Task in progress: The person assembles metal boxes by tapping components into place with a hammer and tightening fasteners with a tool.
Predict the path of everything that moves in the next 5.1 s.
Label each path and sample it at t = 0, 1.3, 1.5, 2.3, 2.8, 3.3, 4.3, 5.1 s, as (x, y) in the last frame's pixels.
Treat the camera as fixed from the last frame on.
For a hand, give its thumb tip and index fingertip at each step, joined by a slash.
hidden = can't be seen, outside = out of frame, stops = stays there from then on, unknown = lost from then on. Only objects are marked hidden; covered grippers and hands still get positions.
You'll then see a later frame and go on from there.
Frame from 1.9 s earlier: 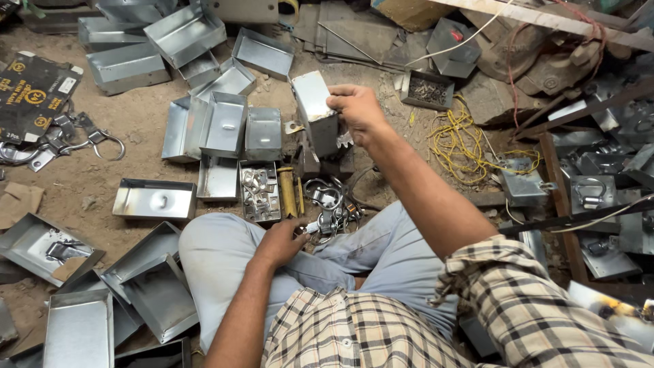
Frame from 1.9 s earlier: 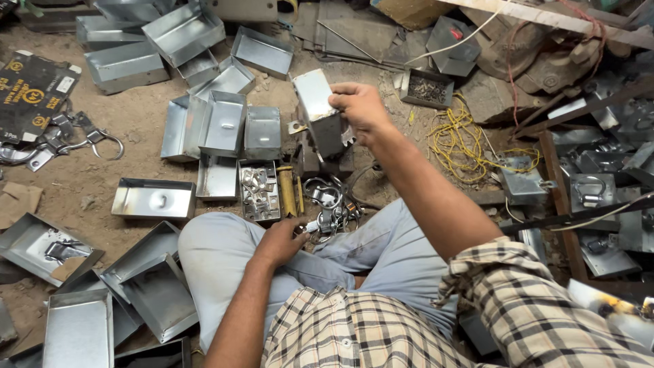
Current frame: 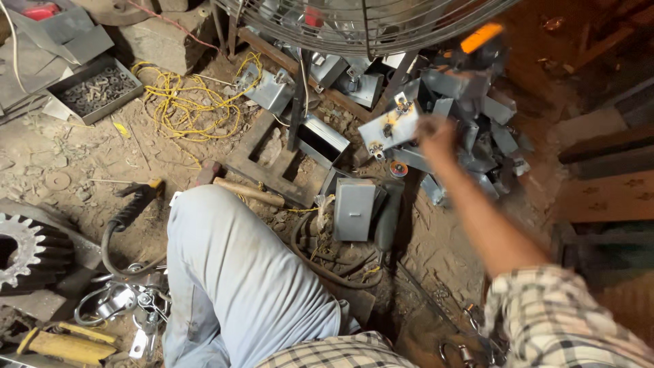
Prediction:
left hand: (173, 349)/(170, 343) outside outside outside outside outside outside outside
right hand: (419, 126)/(417, 123) (119, 333)/(121, 328) (119, 335)/(121, 330) (126, 333)/(129, 326) (128, 329)/(130, 324) (135, 318)/(139, 312) (128, 326)/(130, 320) (130, 325)/(132, 321)

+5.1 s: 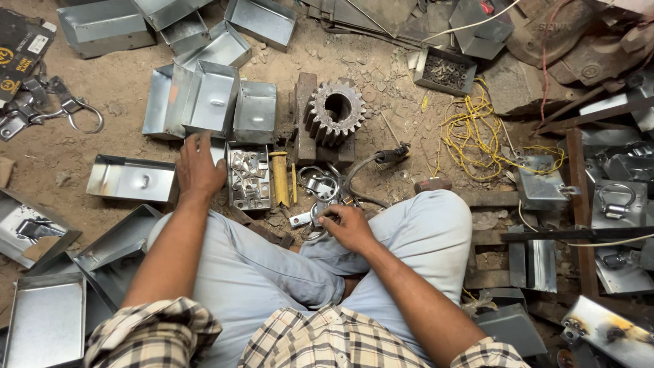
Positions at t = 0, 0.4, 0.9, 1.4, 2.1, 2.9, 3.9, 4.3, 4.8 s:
open sheet-metal box: (212, 99) (201, 96) (197, 93) (243, 124) (293, 175) (317, 219) (272, 152) (292, 136) (319, 94)
wooden-handled hammer: (432, 186) (432, 186) (432, 186) (432, 186) (432, 186) (432, 186) (432, 186) (443, 184) (523, 183)
left hand: (222, 163)/(207, 133) (208, 141)/(205, 123) (214, 123)/(209, 119) (236, 135)/(239, 128) (290, 179)/(286, 170) (300, 215)/(327, 190) (251, 152)/(261, 151) (259, 132)/(268, 121) (326, 85)/(331, 75)
right hand: (321, 220)/(320, 217) (324, 218)/(324, 216) (323, 219)/(324, 217) (322, 217)/(321, 215) (331, 198)/(301, 206) (329, 244)/(311, 206) (420, 205)/(427, 213) (430, 187)/(434, 195) (517, 194)/(506, 199)

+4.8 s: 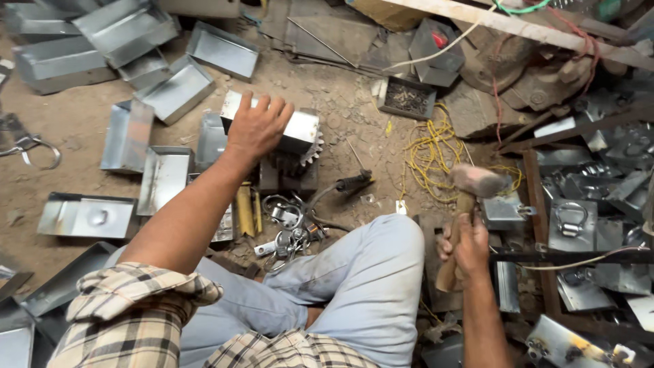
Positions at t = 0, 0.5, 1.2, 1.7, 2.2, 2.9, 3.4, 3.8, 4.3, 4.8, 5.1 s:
wooden-handled hammer: (467, 204) (361, 168) (327, 144) (329, 138) (323, 148) (326, 148) (333, 140) (350, 208) (345, 205) (343, 202) (337, 189)
left hand: (279, 116)/(284, 106) (279, 144)/(286, 117) (280, 131)/(284, 120) (278, 134)/(284, 121) (283, 126)/(286, 119) (284, 124)/(287, 118) (280, 134)/(286, 120) (286, 150)/(295, 118) (294, 110)/(285, 98) (291, 100)/(276, 97) (297, 109)/(282, 118)
right hand: (465, 214)/(457, 218) (372, 173)/(355, 183) (332, 144)/(326, 162) (335, 135)/(329, 153) (326, 151)/(324, 168) (327, 145)/(323, 159) (336, 139)/(330, 157) (355, 195)/(343, 211) (348, 192)/(336, 209) (332, 199)/(335, 209) (345, 180)/(331, 200)

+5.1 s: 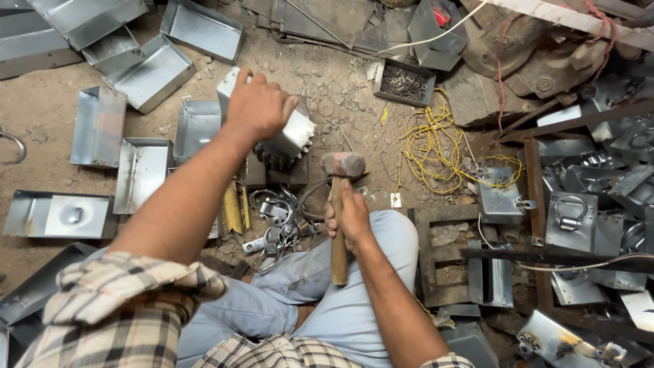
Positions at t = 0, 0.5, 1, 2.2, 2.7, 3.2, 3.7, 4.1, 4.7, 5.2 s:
open sheet-metal box: (266, 112) (265, 111) (266, 112) (271, 109) (272, 106) (265, 109) (263, 110) (262, 115) (294, 87) (290, 103)
wooden-handled hammer: (340, 192) (333, 138) (335, 153) (333, 161) (330, 169) (330, 156) (336, 145) (345, 186) (348, 188) (341, 199)
left hand: (296, 100)/(279, 108) (294, 97)/(283, 103) (296, 98)/(286, 104) (301, 96)/(287, 102) (300, 94)/(286, 99) (295, 96)/(283, 102) (293, 98)/(283, 100) (295, 106)/(283, 99) (292, 116)/(268, 84) (299, 130)/(265, 107)
right hand: (347, 178)/(331, 199) (335, 125)/(324, 148) (334, 145)/(327, 163) (332, 152)/(324, 171) (324, 162)/(320, 178) (331, 146)/(322, 166) (334, 135)/(324, 156) (351, 170)/(336, 190) (354, 172)/(339, 193) (349, 192)/(333, 206)

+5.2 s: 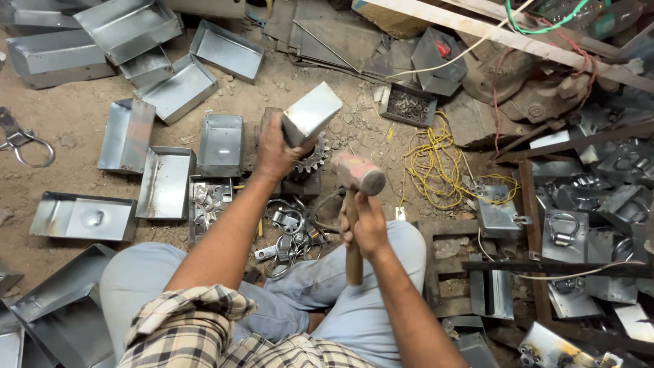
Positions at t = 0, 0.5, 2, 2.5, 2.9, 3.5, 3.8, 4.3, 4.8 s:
open sheet-metal box: (311, 116) (314, 119) (314, 117) (314, 124) (317, 138) (322, 135) stops
wooden-handled hammer: (356, 199) (332, 146) (324, 125) (391, 194) (386, 210) (382, 172) (377, 162) (375, 154) (377, 138)
left hand: (317, 139)/(288, 118) (318, 142)/(292, 117) (315, 143)/(296, 119) (317, 147)/(296, 91) (305, 147)/(319, 104) (311, 151)/(332, 106) (310, 152)/(331, 105) stops
right hand: (365, 192)/(347, 206) (343, 133)/(324, 161) (321, 111)/(319, 137) (402, 183)/(382, 200) (396, 197)/(377, 213) (394, 165)/(369, 185) (386, 151)/(366, 172) (381, 140)/(365, 165) (376, 124)/(366, 149)

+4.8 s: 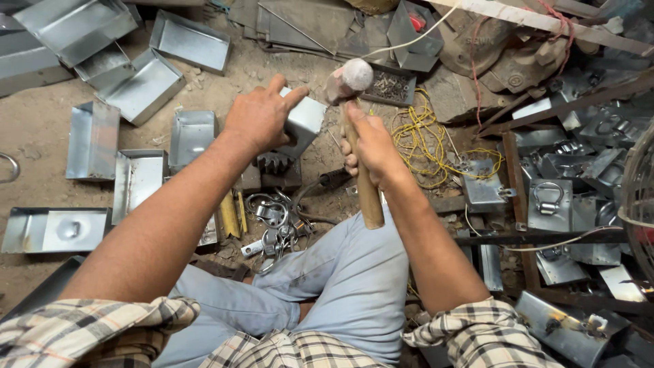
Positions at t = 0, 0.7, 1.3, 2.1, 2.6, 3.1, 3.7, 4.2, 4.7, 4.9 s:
open sheet-metal box: (299, 123) (301, 120) (301, 125) (286, 106) (294, 110) (295, 108) stops
wooden-handled hammer: (355, 119) (351, 147) (354, 165) (360, 201) (321, 171) (303, 160) (301, 151) (294, 148) (289, 146) (288, 142)
left hand: (285, 145)/(306, 88) (287, 138)/(305, 89) (285, 143)/(304, 92) (288, 139)/(257, 124) (292, 144)/(263, 122) (291, 149)/(262, 120) (294, 145)/(269, 124) stops
right hand: (352, 104)/(345, 132) (350, 133)/(342, 155) (359, 154)/(347, 175) (373, 189)/(352, 206) (325, 161)/(313, 182) (302, 151)/(299, 170) (307, 144)/(297, 162) (296, 139)/(291, 160) (286, 134)/(285, 160) (289, 129)/(283, 157)

